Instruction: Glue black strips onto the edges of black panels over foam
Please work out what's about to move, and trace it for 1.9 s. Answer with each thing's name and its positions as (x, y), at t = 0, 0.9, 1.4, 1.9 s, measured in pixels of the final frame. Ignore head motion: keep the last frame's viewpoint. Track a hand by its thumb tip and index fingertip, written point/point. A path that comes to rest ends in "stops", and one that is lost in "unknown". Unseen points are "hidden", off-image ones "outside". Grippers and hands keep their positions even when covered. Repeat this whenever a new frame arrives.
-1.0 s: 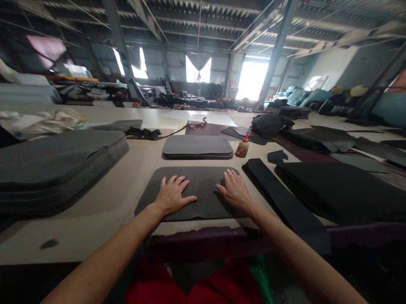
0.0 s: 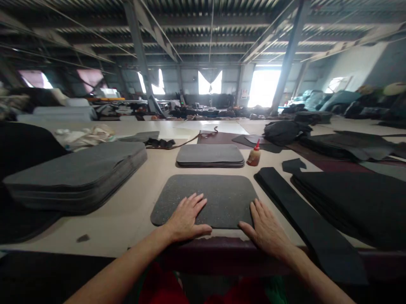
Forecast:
grey foam panel with black backing: (206, 199) (205, 215) (203, 177) (202, 112)
left hand: (208, 227)/(204, 200) (147, 256)/(171, 227) (150, 176)/(157, 178) (164, 99)/(165, 101)
right hand: (238, 223)/(250, 204) (255, 245)/(242, 232) unknown

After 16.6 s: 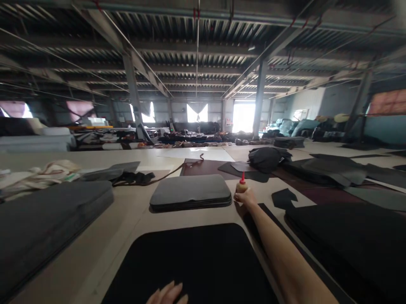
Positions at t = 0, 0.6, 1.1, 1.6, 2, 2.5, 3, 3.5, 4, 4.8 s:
glue bottle with red nozzle: hidden (239, 177) (187, 254) (157, 303) outside outside outside (153, 238) (166, 223) (248, 217)

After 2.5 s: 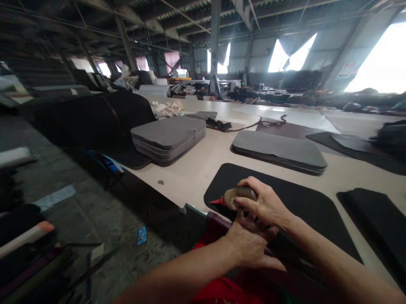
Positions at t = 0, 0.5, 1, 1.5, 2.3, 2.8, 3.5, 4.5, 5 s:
glue bottle with red nozzle: (237, 198) (235, 189) (243, 163) (253, 158) (356, 191) (373, 201) outside (405, 233) outside
left hand: (289, 276)/(282, 226) (293, 275)/(279, 226) (295, 276)/(280, 225) (296, 276)/(280, 225) (287, 256)/(276, 220) (247, 206)/(243, 188) (248, 206)/(244, 185) stops
right hand: (237, 198)/(237, 189) (235, 190)/(234, 182) (240, 164)/(239, 158) (249, 160)/(250, 153) (350, 187)/(354, 182) (370, 197)/(375, 191) outside (405, 231)/outside outside

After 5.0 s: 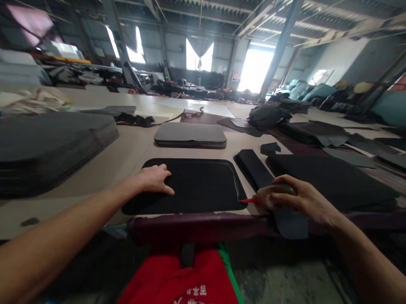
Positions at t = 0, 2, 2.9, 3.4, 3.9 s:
glue bottle with red nozzle: (273, 197) (172, 189) (242, 172) (216, 185) (167, 192)
left hand: (175, 194)/(171, 177) (169, 178)/(169, 176) (158, 168)/(161, 165) (114, 170)/(114, 169) (128, 183)/(133, 182)
right hand: (272, 195)/(271, 187) (173, 190)/(172, 182) (247, 163)/(244, 165) (219, 177)/(221, 177) (169, 187)/(173, 183)

